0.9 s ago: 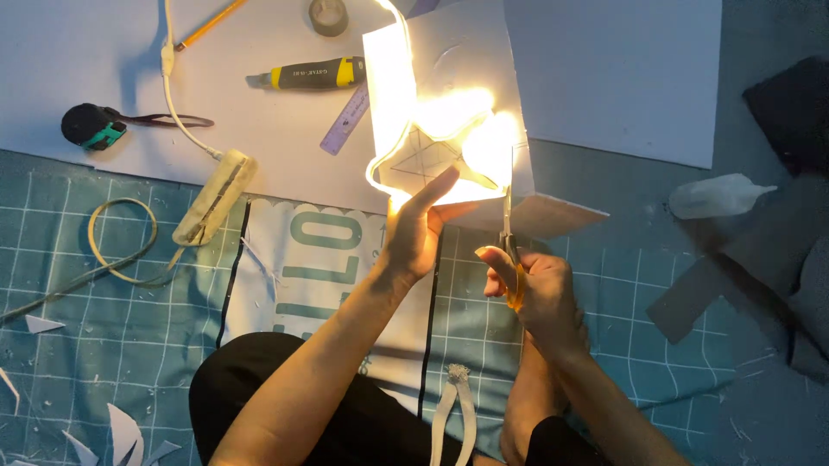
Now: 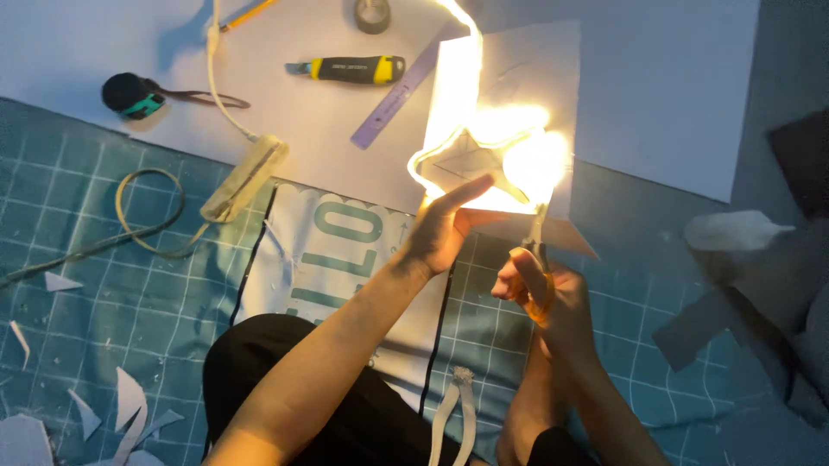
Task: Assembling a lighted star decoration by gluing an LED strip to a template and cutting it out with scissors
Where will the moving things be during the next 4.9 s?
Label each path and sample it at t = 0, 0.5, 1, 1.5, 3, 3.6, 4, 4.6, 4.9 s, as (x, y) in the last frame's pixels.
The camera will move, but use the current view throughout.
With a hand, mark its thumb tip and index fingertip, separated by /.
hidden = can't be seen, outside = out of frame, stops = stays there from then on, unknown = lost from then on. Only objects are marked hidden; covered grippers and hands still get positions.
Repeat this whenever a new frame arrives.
white board with LED star: (499, 136) (508, 130) (515, 134) (510, 132) (515, 141) (499, 144) (473, 142) (449, 110) (449, 110)
orange-handled scissors: (536, 256) (537, 262) (546, 259) (546, 256) (562, 244) (563, 232) (600, 260) (553, 143) (553, 143)
cream power strip: (245, 179) (245, 179) (245, 179) (245, 179) (245, 179) (245, 179) (245, 179) (222, 159) (223, 157)
white board offcut: (557, 236) (571, 235) (576, 241) (576, 235) hidden (540, 234) stops
left hand: (484, 177)/(491, 166) (496, 197)/(512, 188) (500, 197)/(515, 188) (501, 198)/(510, 181) (511, 204)/(512, 174) (505, 198)/(504, 172) (475, 179)/(478, 158) (193, 141)/(171, 144) (236, 165)/(181, 138)
right hand: (522, 251)/(501, 274) (528, 267)/(517, 280) (542, 266)/(518, 277) (536, 266)/(525, 276) (554, 251)/(541, 265) (555, 231)/(532, 253) (573, 276)/(575, 261) (601, 172)/(609, 178) (587, 148)/(581, 135)

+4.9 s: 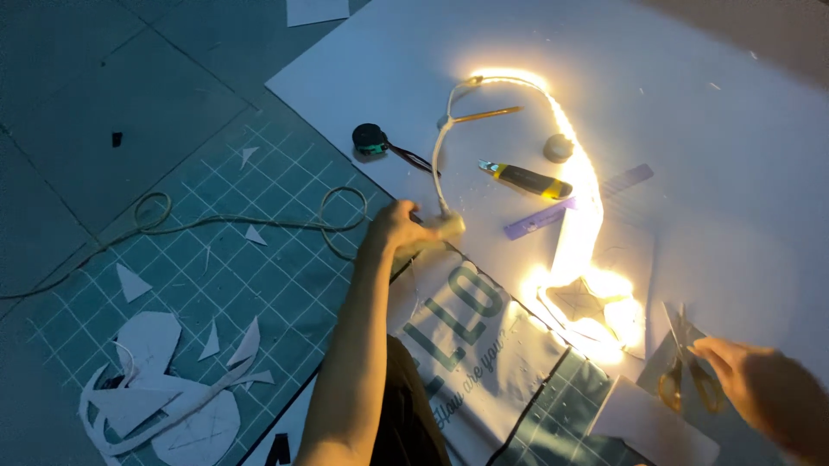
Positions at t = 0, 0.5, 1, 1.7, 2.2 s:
cream power strip: (427, 233) (421, 233) (421, 221) (394, 203) (394, 203)
LED strip's white cord with plug: (446, 127) (446, 127) (481, 63) (525, 117) (509, 160)
left hand: (439, 240)/(412, 211) (440, 222)/(425, 214) (428, 221)/(422, 213) (503, 184)/(507, 182) (513, 181)/(531, 180)
right hand: (708, 364)/(704, 352) (465, 221)/(471, 200) (470, 161)/(476, 154) (595, 179)/(588, 189) (513, 268)/(510, 267)

